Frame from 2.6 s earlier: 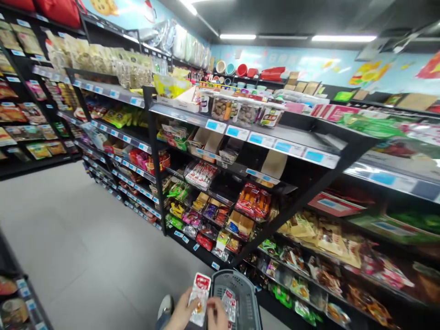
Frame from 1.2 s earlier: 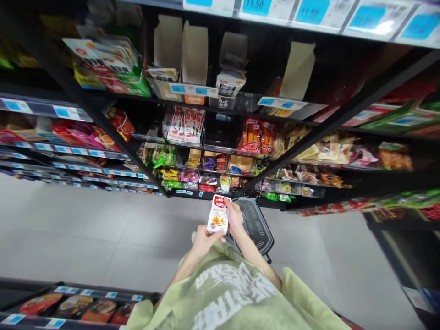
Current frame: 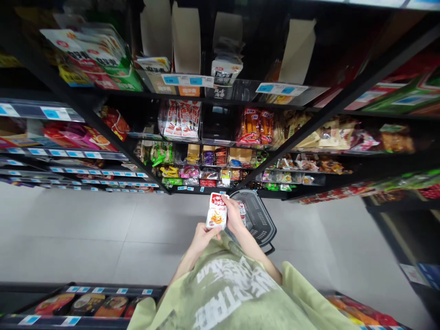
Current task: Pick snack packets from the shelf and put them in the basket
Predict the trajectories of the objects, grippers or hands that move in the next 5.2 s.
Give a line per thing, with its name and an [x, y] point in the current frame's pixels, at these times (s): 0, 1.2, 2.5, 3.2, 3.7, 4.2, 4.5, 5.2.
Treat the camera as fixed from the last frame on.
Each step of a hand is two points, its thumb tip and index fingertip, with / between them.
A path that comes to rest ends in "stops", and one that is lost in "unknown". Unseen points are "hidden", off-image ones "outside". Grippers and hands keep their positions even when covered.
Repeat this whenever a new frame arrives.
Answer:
left hand: [221, 227]/[220, 238] [221, 228]/[219, 239] [222, 227]/[222, 231] [223, 231]/[224, 237] [221, 228]/[224, 230] [211, 228]/[207, 215] [212, 229]/[218, 225] [209, 221]/[207, 219]
right hand: [221, 196]/[218, 203] [220, 197]/[218, 206] [220, 196]/[221, 206] [220, 196]/[221, 206] [222, 195]/[220, 204] [220, 196]/[219, 204] [218, 197]/[213, 198] [216, 198]/[220, 192]

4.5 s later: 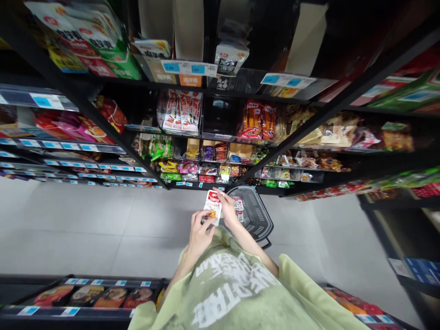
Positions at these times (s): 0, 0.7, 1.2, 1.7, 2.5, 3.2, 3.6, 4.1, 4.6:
left hand: [211, 224]/[217, 220] [208, 216]/[206, 214] [206, 215]/[206, 216] [205, 215]/[206, 217] [209, 219]/[206, 221] [209, 223]/[207, 214] stops
right hand: [218, 193]/[213, 193] [216, 193]/[220, 188] [216, 193]/[221, 190] stops

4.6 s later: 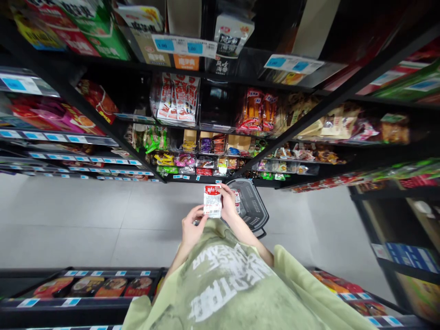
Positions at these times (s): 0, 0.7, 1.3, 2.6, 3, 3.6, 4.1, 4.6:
left hand: [206, 215]/[204, 206] [213, 218]/[212, 210] [214, 218]/[215, 217] [214, 219]/[217, 218] [214, 218]/[217, 217] [214, 217]/[216, 216] [212, 216]/[214, 216] [208, 214]/[205, 209]

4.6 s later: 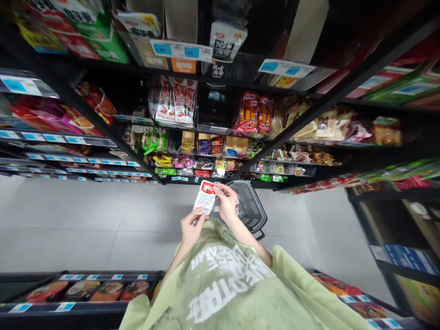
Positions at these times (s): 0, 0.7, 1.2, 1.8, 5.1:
red and white snack packet: [205, 198] [205, 198] [204, 199] [205, 201] [231, 196]
left hand: [205, 215]/[203, 209] [198, 211]/[195, 207] [202, 217]/[209, 214] [205, 216]/[211, 214] [233, 249]/[225, 242]
right hand: [214, 188]/[216, 184] [214, 187]/[214, 183] [215, 183]/[202, 183] [214, 185]/[203, 189] [267, 231]/[263, 228]

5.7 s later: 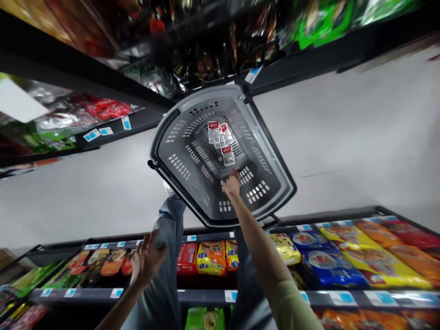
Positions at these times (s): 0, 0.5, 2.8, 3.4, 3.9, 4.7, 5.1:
left hand: [163, 245]/[157, 231] [151, 242]/[149, 235] unknown
right hand: [225, 178]/[228, 169] [227, 166]/[229, 164] unknown

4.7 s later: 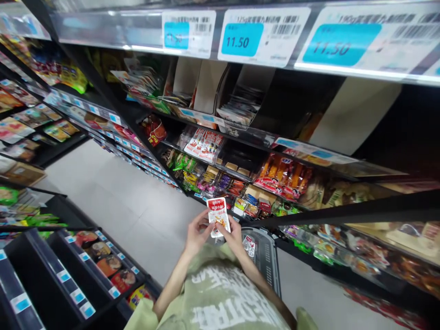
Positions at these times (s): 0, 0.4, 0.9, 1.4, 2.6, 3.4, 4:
red and white snack packet: [219, 217] [218, 218] [209, 216] [212, 220] [218, 229] [219, 230] [261, 201]
left hand: [215, 223]/[211, 210] [213, 224]/[211, 211] [208, 220]/[206, 210] [210, 221]/[208, 209] [219, 228]/[227, 234] [221, 233]/[225, 243] [216, 231]/[220, 228]
right hand: [217, 223]/[218, 220] [216, 224]/[218, 221] [216, 230]/[216, 217] [220, 219]/[223, 214] [222, 219]/[224, 211] [222, 224]/[222, 219] [261, 208]/[259, 205]

